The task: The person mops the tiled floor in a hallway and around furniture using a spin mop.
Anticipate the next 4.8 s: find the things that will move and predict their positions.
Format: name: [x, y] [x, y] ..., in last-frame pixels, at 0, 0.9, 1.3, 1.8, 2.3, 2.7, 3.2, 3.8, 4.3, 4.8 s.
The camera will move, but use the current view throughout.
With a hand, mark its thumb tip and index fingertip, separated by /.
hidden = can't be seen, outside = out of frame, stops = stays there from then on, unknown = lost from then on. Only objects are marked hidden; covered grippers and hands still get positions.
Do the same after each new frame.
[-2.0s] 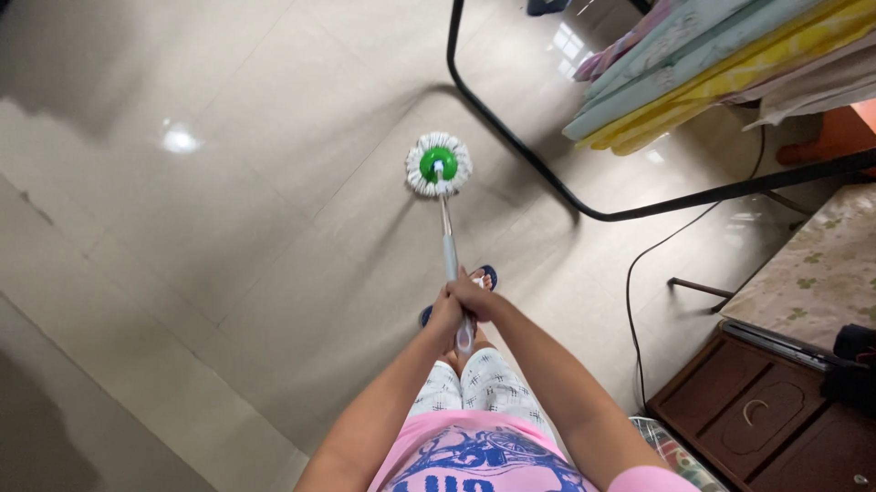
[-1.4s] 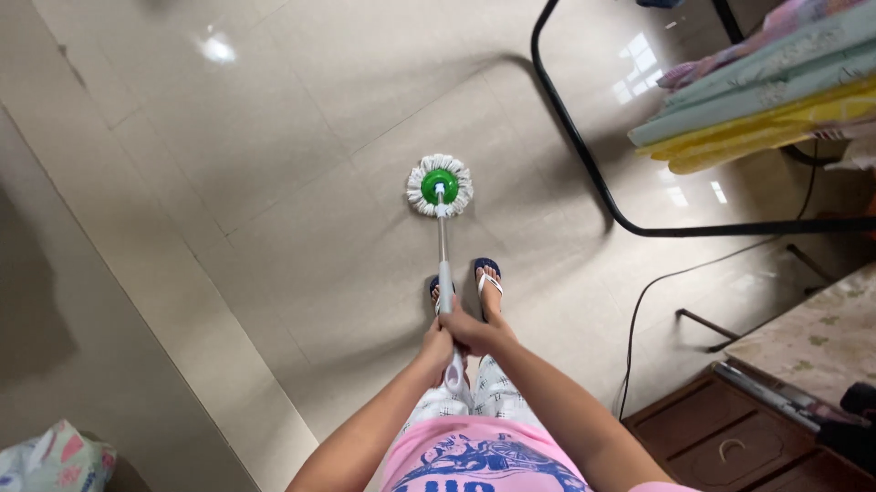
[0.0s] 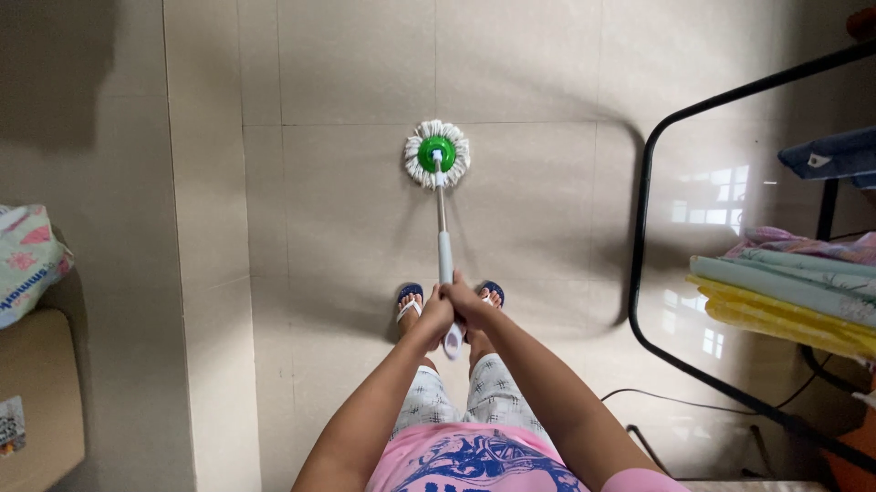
spin mop with green and white head: [442, 221] [469, 272] [464, 338] [512, 359] [484, 336] [368, 303] [342, 278] [302, 220] [257, 216] [192, 212]
left hand: [449, 294]/[443, 282] [426, 329]/[436, 325] [435, 403]/[440, 393] [468, 418]/[470, 401] [446, 392]/[452, 390] [356, 375]/[369, 376] [317, 347]/[331, 340] [291, 295]/[302, 291] [247, 285]/[264, 284] [169, 282]/[188, 277]
right hand: [440, 288]/[446, 269] [427, 319]/[439, 310] [432, 401]/[444, 379] [471, 409]/[477, 399] [438, 388]/[460, 369] [354, 370]/[377, 341] [323, 342]/[339, 323] [296, 293]/[319, 262] [261, 283]/[285, 264] [194, 277]/[211, 276]

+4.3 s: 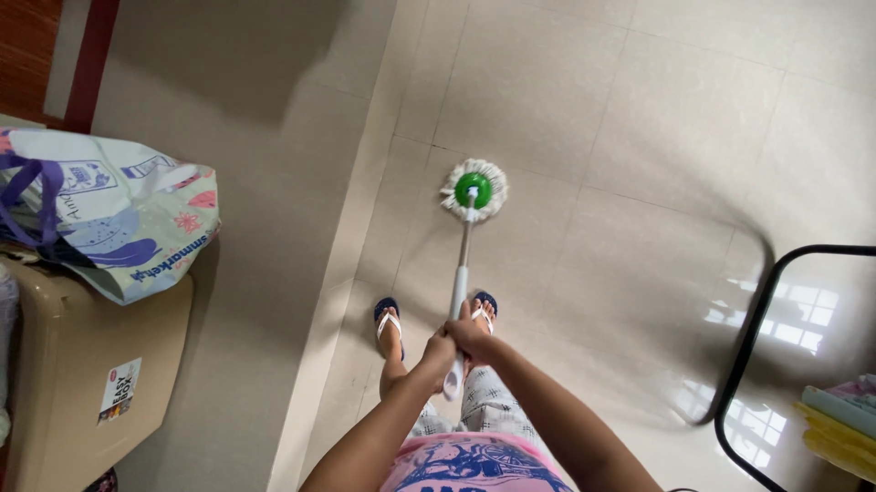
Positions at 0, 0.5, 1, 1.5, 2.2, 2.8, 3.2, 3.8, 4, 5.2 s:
spin mop with green and white head: [463, 257] [397, 235] [353, 257] [372, 331] [447, 384] [348, 368] [323, 362] [402, 376] [422, 400] [637, 458]
left hand: [453, 328]/[462, 329] [371, 302]/[384, 300] [333, 324]/[345, 320] [339, 416]/[349, 408] [405, 451]/[412, 431] [324, 447]/[338, 449] [285, 442]/[299, 451] [354, 436]/[362, 428] [364, 447]/[369, 439] [577, 459]/[575, 450]
right hand: [447, 323]/[460, 305] [375, 296]/[380, 294] [329, 319]/[350, 298] [339, 405]/[364, 374] [407, 435]/[421, 416] [324, 443]/[352, 412] [287, 432]/[322, 402] [355, 428]/[374, 410] [368, 444]/[386, 430] [585, 453]/[583, 449]

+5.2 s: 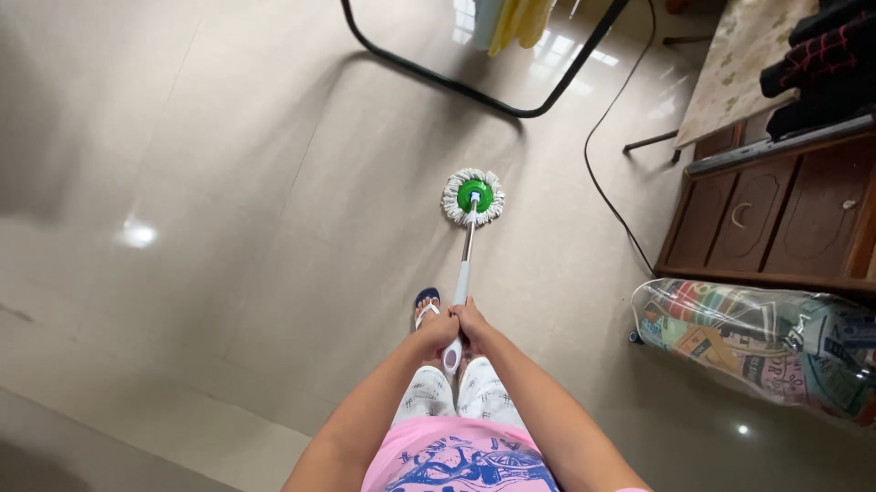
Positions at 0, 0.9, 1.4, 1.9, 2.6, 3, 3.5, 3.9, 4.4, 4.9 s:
spin mop with green and white head: [467, 254] [593, 133] [628, 69] [648, 4] outside outside [713, 20] [679, 28] [684, 52] [645, 107]
left hand: [455, 317]/[458, 310] [581, 182]/[581, 181] [640, 116]/[643, 126] [677, 43]/[667, 52] [676, 43]/[670, 48] [692, 18]/[690, 34] [693, 58]/[688, 72] [673, 57]/[658, 68] [690, 91]/[676, 100] [633, 160]/[624, 158]
right hand: [452, 307]/[455, 303] [570, 182]/[566, 181] [622, 123]/[618, 124] [649, 64]/[640, 69] [673, 35]/[660, 48] [682, 25]/[674, 31] [693, 52]/[684, 55] [656, 69]/[657, 70] [671, 102]/[664, 106] [622, 161]/[618, 166]

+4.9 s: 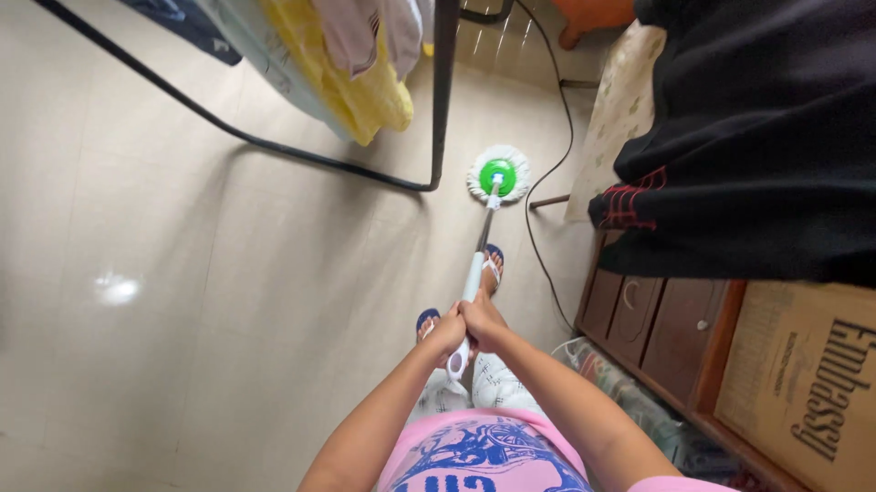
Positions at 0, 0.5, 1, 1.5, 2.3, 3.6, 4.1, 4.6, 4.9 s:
spin mop with green and white head: [483, 241] [446, 267] [506, 330] [534, 378] [515, 369] [385, 349] [481, 398] [527, 424] [533, 420]
left hand: [462, 315]/[463, 300] [438, 341]/[430, 324] [478, 398]/[477, 376] [513, 450]/[514, 428] [503, 448]/[504, 425] [396, 432]/[392, 414] [454, 475]/[459, 451] outside/[514, 486] outside/[517, 484]
right hand: [460, 305]/[468, 296] [436, 327]/[440, 314] [479, 381]/[482, 371] [510, 433]/[514, 411] [496, 427]/[509, 402] [397, 415]/[409, 390] [456, 450]/[458, 441] [508, 483]/[506, 473] [508, 468]/[503, 464]

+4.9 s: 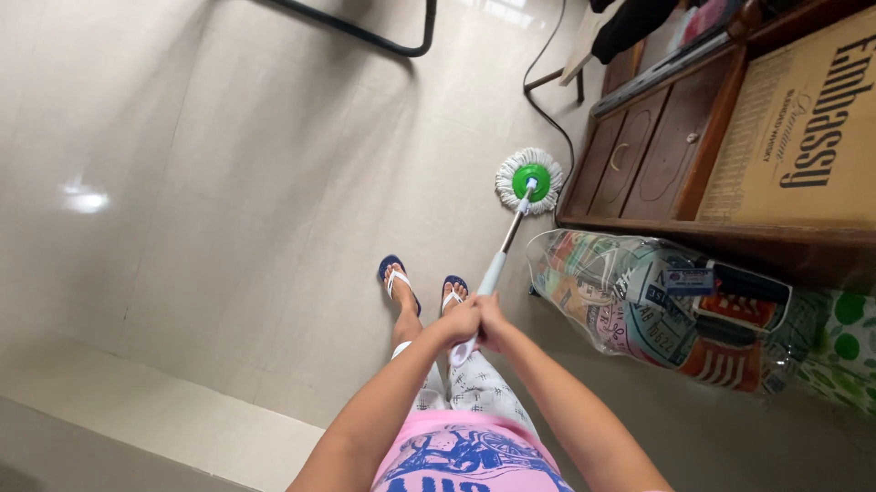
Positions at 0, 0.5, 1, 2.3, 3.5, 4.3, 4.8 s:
spin mop with green and white head: [506, 241] [442, 244] [331, 283] [397, 297] [471, 352] [327, 414] [301, 413]
left hand: [477, 314]/[483, 302] [419, 321]/[423, 306] [325, 359]/[340, 350] [388, 371]/[394, 358] [437, 417]/[450, 415] outside/[351, 483] outside/[332, 477]
right hand: [475, 296]/[471, 299] [422, 309]/[431, 299] [330, 348]/[349, 330] [388, 360]/[393, 349] [442, 400]/[454, 391] [346, 467]/[360, 438] [331, 464]/[346, 430]

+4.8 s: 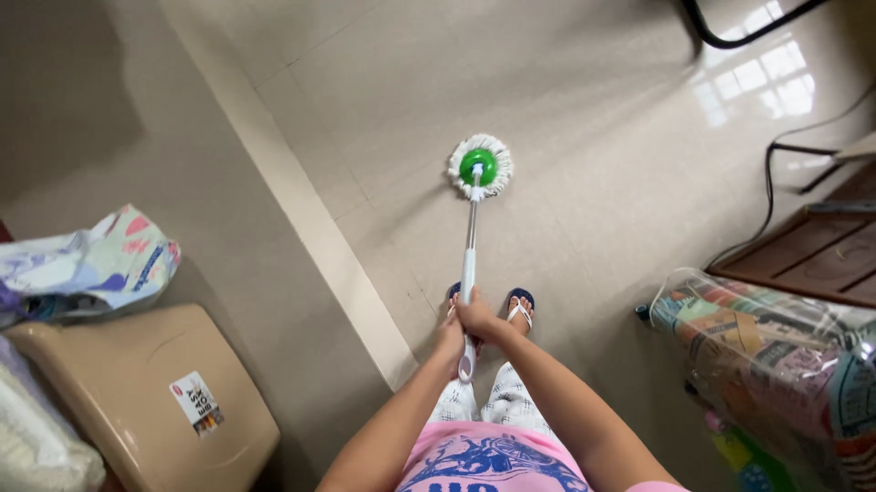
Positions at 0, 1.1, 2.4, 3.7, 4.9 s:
spin mop with green and white head: [471, 238] [463, 277] [383, 350] [437, 424] [453, 433]
left hand: [455, 310]/[469, 308] [493, 346]/[506, 339] [419, 408]/[435, 404] [468, 486]/[475, 472] outside
right hand: [456, 301]/[474, 285] [496, 341]/[494, 314] [422, 404]/[421, 378] [470, 481]/[470, 454] outside/[486, 461]

